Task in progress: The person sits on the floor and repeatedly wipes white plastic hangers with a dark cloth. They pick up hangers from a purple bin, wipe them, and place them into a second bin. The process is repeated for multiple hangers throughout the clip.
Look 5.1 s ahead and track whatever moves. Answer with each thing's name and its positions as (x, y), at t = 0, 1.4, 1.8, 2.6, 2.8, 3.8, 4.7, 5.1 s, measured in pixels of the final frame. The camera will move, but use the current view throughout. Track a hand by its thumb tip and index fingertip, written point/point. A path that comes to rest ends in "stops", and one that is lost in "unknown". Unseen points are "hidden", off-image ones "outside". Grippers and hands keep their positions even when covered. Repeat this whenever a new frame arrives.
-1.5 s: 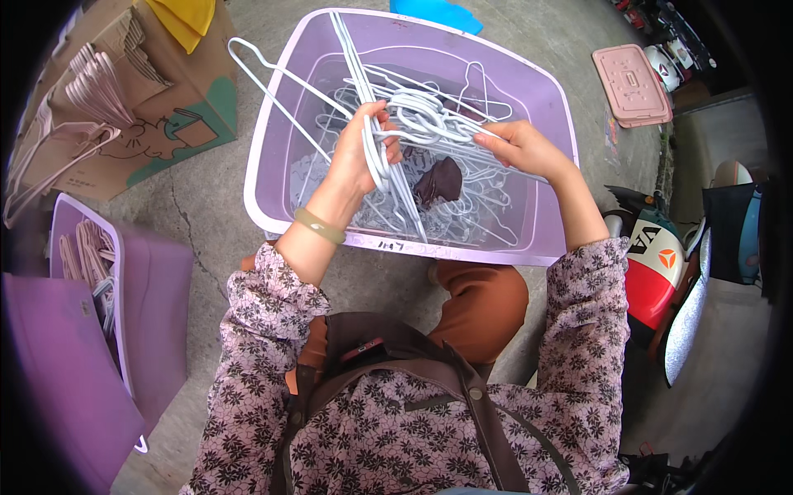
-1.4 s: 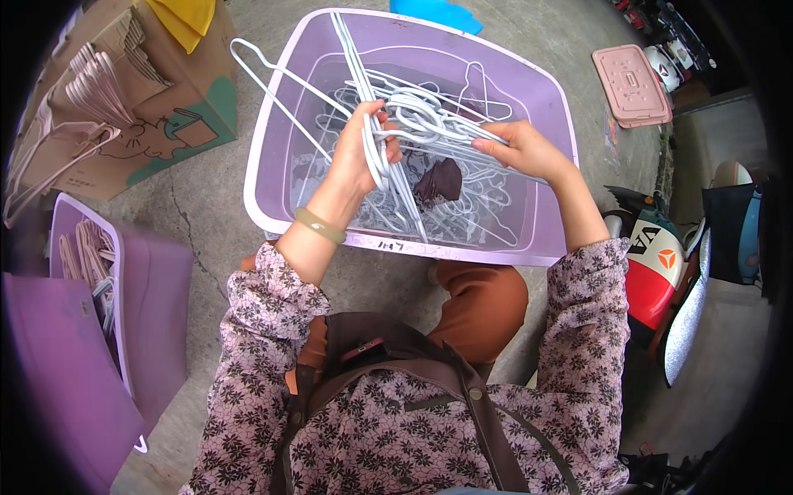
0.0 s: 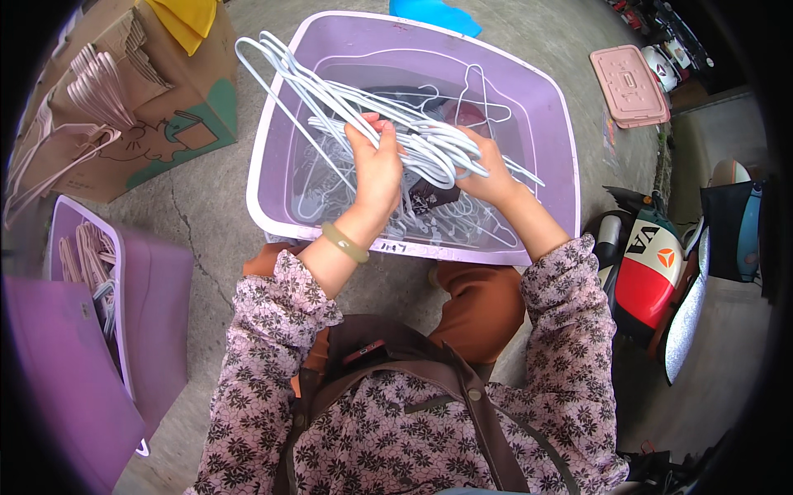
bunch of white plastic hangers: (378, 120) (395, 148) (398, 146) (391, 141) (392, 143) (389, 141) (408, 136) (401, 140)
left hand: (386, 122)/(376, 117) (390, 127)/(406, 137) (383, 112)/(419, 125) (382, 125)/(400, 123) (384, 125)/(404, 123) (377, 128)/(392, 128) (374, 101)/(406, 100) (387, 99)/(433, 104)
right hand: (443, 161)/(433, 125) (447, 179)/(435, 163) (460, 159)/(455, 129) (414, 160)/(423, 112) (417, 156)/(415, 135) (496, 80)/(490, 70) (438, 123)/(447, 114) (428, 140)/(421, 136)

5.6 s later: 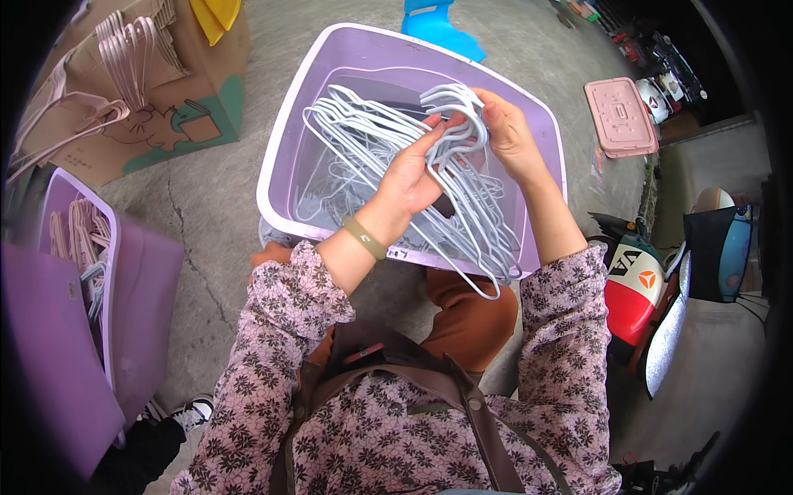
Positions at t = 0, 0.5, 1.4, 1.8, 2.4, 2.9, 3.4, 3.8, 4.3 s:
bunch of white plastic hangers: (419, 151) (407, 136) (407, 133) (438, 144) (427, 146) (440, 151) (384, 136) (386, 135) (397, 144)
dark brown cloth: (442, 205) (442, 205) (442, 205) (442, 205) (442, 205) (442, 205) (442, 205) (442, 192) (433, 111)
left hand: (433, 121)/(452, 118) (444, 129)/(442, 119) (409, 113)/(412, 144) (403, 114)/(402, 146) (386, 107)/(380, 140) (357, 95)/(349, 131) (367, 109)/(358, 135) (373, 128)/(359, 153) (394, 136)/(384, 159)
right hand: (478, 107)/(451, 94) (451, 123)/(461, 83) (382, 204)/(375, 189) (372, 207)/(366, 199) (441, 207)/(467, 143) (549, 183)/(510, 172) (472, 179)/(453, 182) (410, 209)/(401, 199) (447, 101)/(439, 92)

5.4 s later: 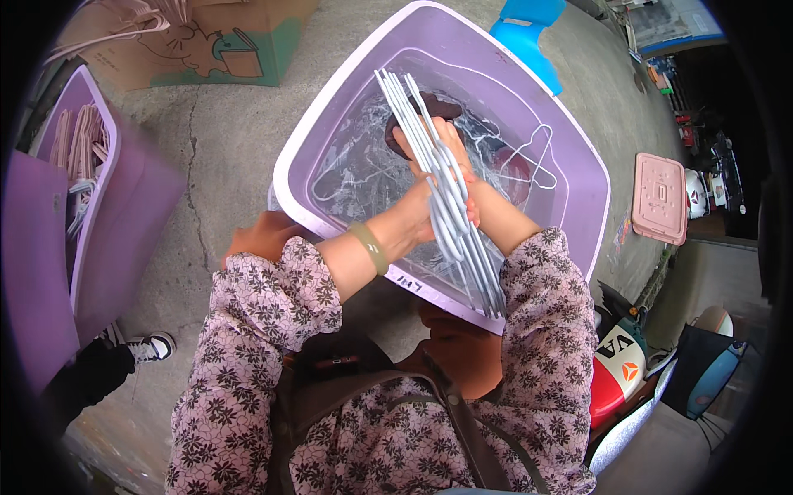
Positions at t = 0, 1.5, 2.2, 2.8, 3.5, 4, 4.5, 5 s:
bunch of white plastic hangers: (440, 186) (436, 168) (456, 174) (422, 168) (520, 176) (524, 160) (531, 160) (529, 182)
dark brown cloth: (419, 118) hidden hidden hidden (480, 224) stops
left hand: (470, 173)/(455, 191) (469, 153)/(485, 177) (490, 179)/(497, 187) (476, 249)/(469, 223) (504, 227)/(502, 218) (507, 223)/(510, 211) (498, 191)/(504, 179) (480, 117)/(473, 87)
right hand: (412, 152)/(404, 138) (465, 247)/(476, 195) (476, 222)/(489, 197) (451, 200)/(452, 182) (549, 193)/(553, 205) (549, 180)/(557, 197) (552, 188)/(555, 176) (542, 240)/(546, 224)

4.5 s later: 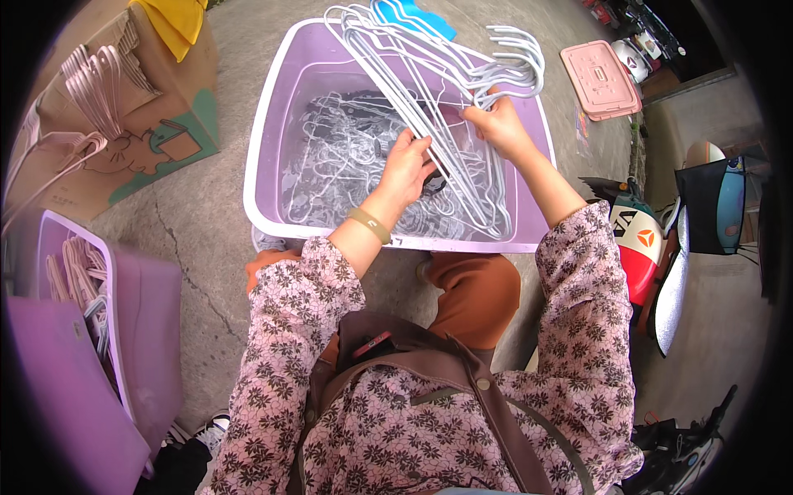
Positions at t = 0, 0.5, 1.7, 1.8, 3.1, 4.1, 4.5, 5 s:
bunch of white plastic hangers: (440, 99) (444, 116) (453, 91) (444, 94) (332, 96) (372, 143) (355, 135) (354, 130)
left hand: (427, 137)/(429, 126) (378, 88)/(365, 68) (448, 133)/(440, 128) (440, 132)/(433, 126) (307, 91)/(347, 52) (394, 168)/(392, 170) (363, 103)/(387, 105) (381, 121)/(379, 99)
right hand: (465, 110)/(465, 100) (481, 156)/(479, 142) (460, 88)/(457, 98) (490, 90)/(497, 80) (430, 134)/(449, 107) (428, 93)/(437, 97) (416, 116)/(424, 117) (456, 111)/(445, 115)

